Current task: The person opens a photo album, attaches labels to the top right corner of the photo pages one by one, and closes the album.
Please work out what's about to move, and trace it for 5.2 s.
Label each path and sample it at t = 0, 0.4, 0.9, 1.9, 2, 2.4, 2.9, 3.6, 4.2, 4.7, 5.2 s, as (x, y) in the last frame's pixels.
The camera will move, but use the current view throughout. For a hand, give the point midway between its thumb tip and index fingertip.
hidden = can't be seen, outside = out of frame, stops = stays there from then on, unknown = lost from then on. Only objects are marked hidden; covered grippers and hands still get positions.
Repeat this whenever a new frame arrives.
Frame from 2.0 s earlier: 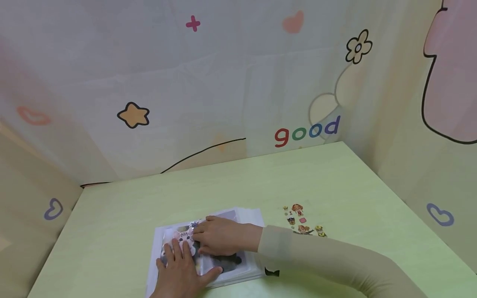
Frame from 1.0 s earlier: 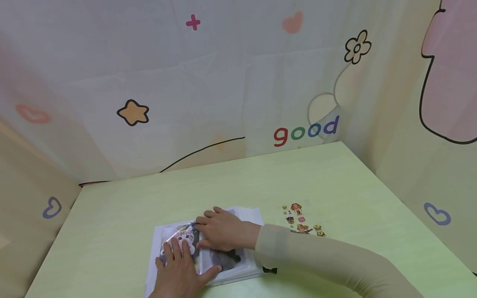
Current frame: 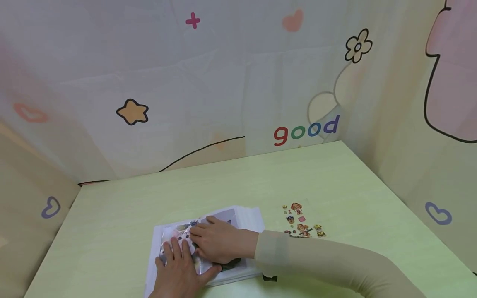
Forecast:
right hand: (199, 238) (200, 236) (201, 231) (209, 222) (210, 222) (216, 223) (232, 212) (268, 207) (283, 218) (285, 225) (286, 228)

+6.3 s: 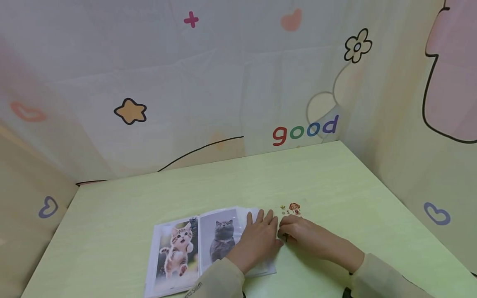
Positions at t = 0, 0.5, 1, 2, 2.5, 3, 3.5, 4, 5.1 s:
right hand: (284, 231) (285, 233) (283, 232) (284, 227) (284, 228) (285, 227) (287, 227) (287, 224) (288, 221)

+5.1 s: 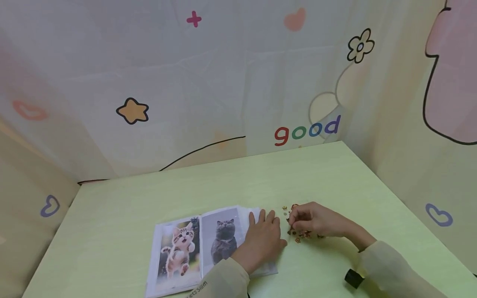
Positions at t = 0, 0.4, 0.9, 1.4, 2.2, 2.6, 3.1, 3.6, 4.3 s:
small brown puppy sticker: (290, 231) (289, 226) (289, 219) (286, 217) (263, 207) (252, 207) (240, 209) (237, 213) (236, 215)
left hand: (281, 224) (280, 224) (281, 222) (268, 218) (237, 226) (241, 233) (244, 238) (244, 239) unknown
right hand: (290, 221) (290, 216) (290, 213) (285, 209) (263, 199) (253, 198) (241, 201) (237, 205) (236, 207)

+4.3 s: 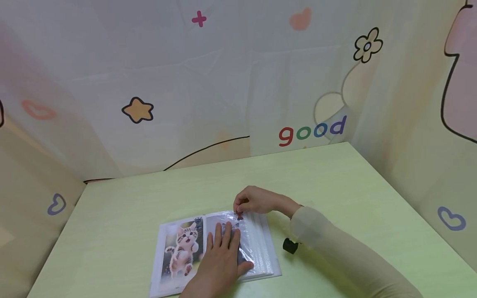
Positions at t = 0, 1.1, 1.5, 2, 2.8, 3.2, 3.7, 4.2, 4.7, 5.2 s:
right hand: (240, 207) (239, 210) (239, 209) (243, 216) (246, 219) (247, 218) (246, 221) (246, 217) (244, 224) (243, 221)

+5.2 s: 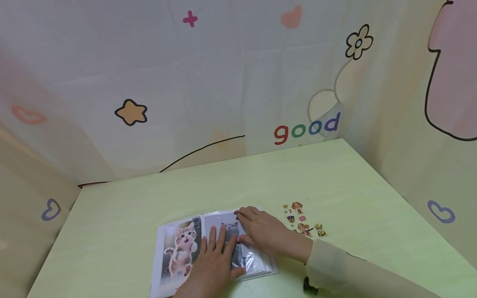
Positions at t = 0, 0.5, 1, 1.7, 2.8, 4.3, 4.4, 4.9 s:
small brown puppy sticker: (237, 214) (237, 214) (237, 214) (237, 214) (237, 214) (237, 214) (237, 214) (229, 204)
right hand: (240, 221) (243, 216) (240, 224) (242, 216) (245, 211) stops

